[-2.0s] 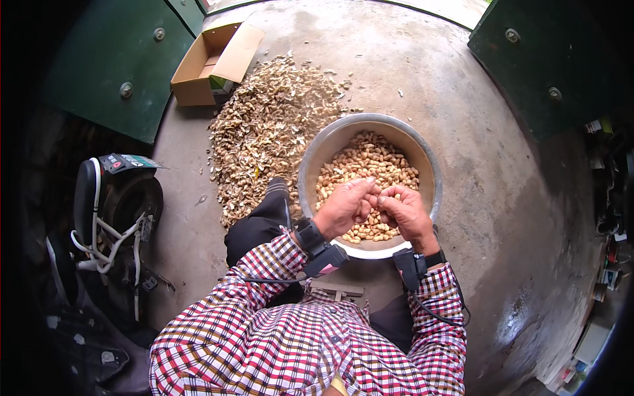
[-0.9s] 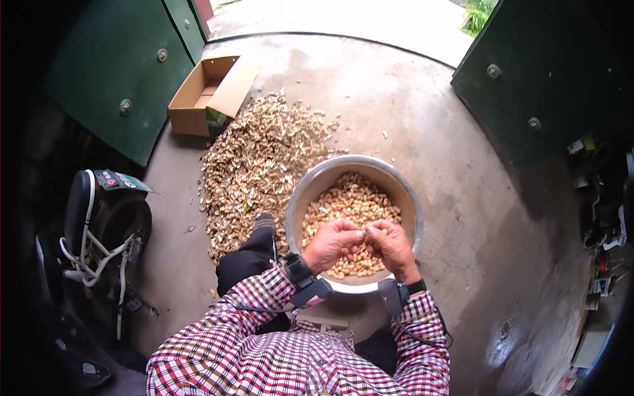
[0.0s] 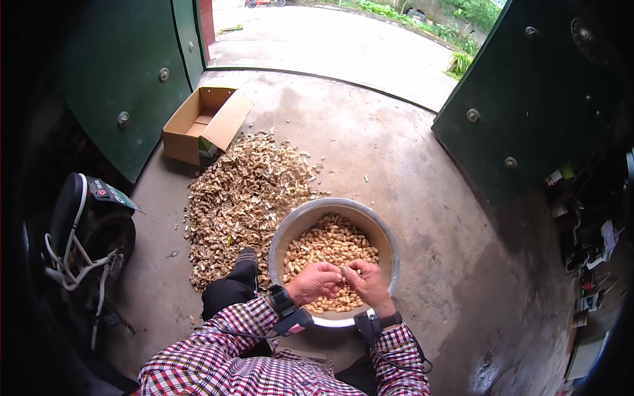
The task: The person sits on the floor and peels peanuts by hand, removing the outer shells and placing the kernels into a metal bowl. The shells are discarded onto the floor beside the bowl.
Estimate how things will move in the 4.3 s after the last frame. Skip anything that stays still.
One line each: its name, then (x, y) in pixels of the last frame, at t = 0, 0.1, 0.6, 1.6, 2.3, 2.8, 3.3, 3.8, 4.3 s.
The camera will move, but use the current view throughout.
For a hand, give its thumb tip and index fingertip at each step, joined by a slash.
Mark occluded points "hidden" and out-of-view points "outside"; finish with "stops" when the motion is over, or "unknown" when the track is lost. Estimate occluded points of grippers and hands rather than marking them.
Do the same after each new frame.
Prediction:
peanut pod: (343, 271) (343, 271) (343, 269) (337, 269) (349, 267) (346, 264) (352, 268) (356, 267) (350, 265)
left hand: (340, 275)/(339, 274) (340, 274)/(340, 274) (341, 273)/(342, 276) (337, 275)/(335, 278) (344, 267)/(343, 268) (342, 266)/(343, 267) (340, 261)/(343, 267) (342, 263)/(341, 265) (347, 268)/(345, 270)
right hand: (345, 270)/(344, 271) (346, 270)/(345, 271) (348, 266)/(343, 270) (344, 267)/(337, 274) (353, 263)/(347, 267) (349, 261)/(346, 267) (359, 260)/(354, 266) (363, 259)/(358, 268) (352, 262)/(349, 271)

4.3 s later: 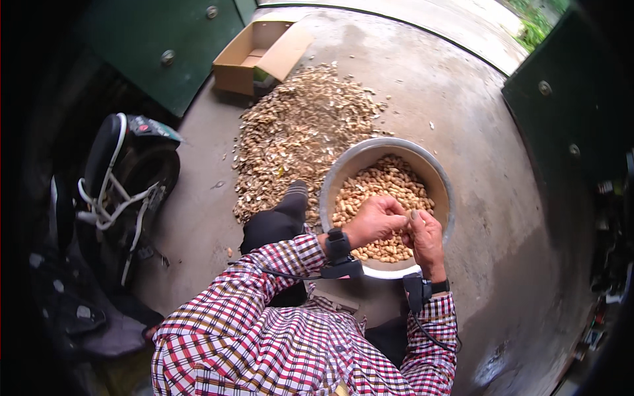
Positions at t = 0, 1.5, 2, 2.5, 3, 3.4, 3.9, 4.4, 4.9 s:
left hand: (407, 217)/(403, 219) (451, 200)/(451, 205) (467, 216)/(466, 221) (358, 128)/(366, 133) (330, 132)/(340, 135) (317, 155)/(331, 156) (338, 163)/(350, 166) (347, 162)/(360, 167) (358, 163)/(369, 167)
right hand: (413, 212)/(407, 221) (429, 186)/(415, 188) (411, 191)/(394, 194) (436, 225)/(430, 231) (418, 235)/(420, 238) (396, 220)/(415, 230) (366, 221)/(377, 216) (378, 240)/(398, 230) (376, 243)/(384, 241)

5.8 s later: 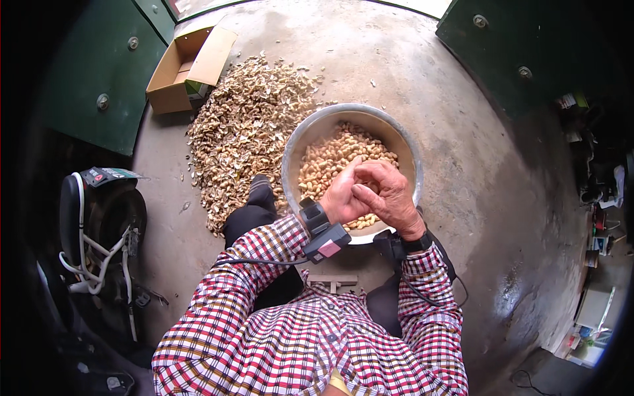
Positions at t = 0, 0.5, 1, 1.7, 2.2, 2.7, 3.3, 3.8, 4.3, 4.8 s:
handful of peanuts: (369, 186) (378, 187) (377, 188) (383, 188) hidden hidden hidden hidden hidden hidden
peanut pod: hidden (402, 167) (390, 158) (394, 168) (390, 170) (386, 167) (384, 167) (387, 166) (391, 166) (385, 166)
left hand: (360, 156)/(383, 167) (385, 162)/(394, 166) (385, 160)/(388, 165) (389, 164)/(390, 173) (385, 170)/(385, 172) (384, 173)/(381, 179) (381, 171)/(379, 179) (385, 171)/(383, 179) (387, 170)/(385, 176) (384, 174)/(383, 177)
right hand: (361, 185)/(364, 169) (413, 162)/(402, 150) (395, 165)/(393, 153) (398, 166)/(387, 159) (393, 161)/(390, 166) (388, 163)/(391, 177) (387, 162)/(390, 176) (392, 159)/(394, 176) (396, 159)/(399, 175) (388, 162)/(389, 178)

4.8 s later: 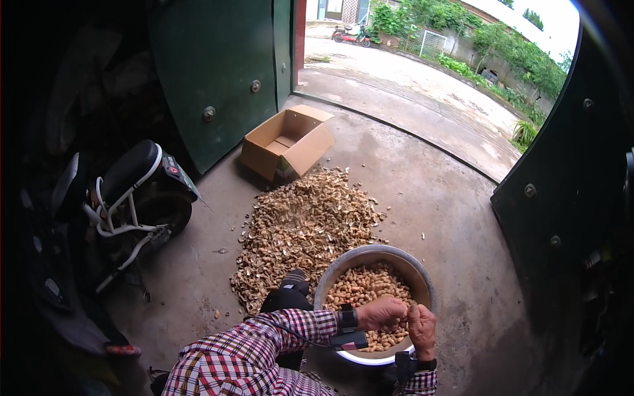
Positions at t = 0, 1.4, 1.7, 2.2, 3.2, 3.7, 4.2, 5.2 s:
peanut pod: (409, 308) (407, 304) (408, 309) (434, 307) hidden hidden hidden hidden
peanut pod: hidden hidden hidden hidden hidden (393, 299) (407, 306) (403, 303)
left hand: (406, 313)/(405, 315) (403, 303)/(401, 307) (402, 305)/(402, 307) (404, 301)/(401, 301) (403, 304)/(400, 307) (392, 287)/(395, 294) (403, 302)/(403, 308) (401, 304)/(399, 308)
right hand: (413, 306)/(408, 317) (415, 300)/(404, 311) (418, 301)/(405, 311) (443, 302)/(432, 310) (412, 300)/(410, 298) (405, 300)/(405, 297) (416, 300)/(409, 301) (408, 300)/(402, 311)

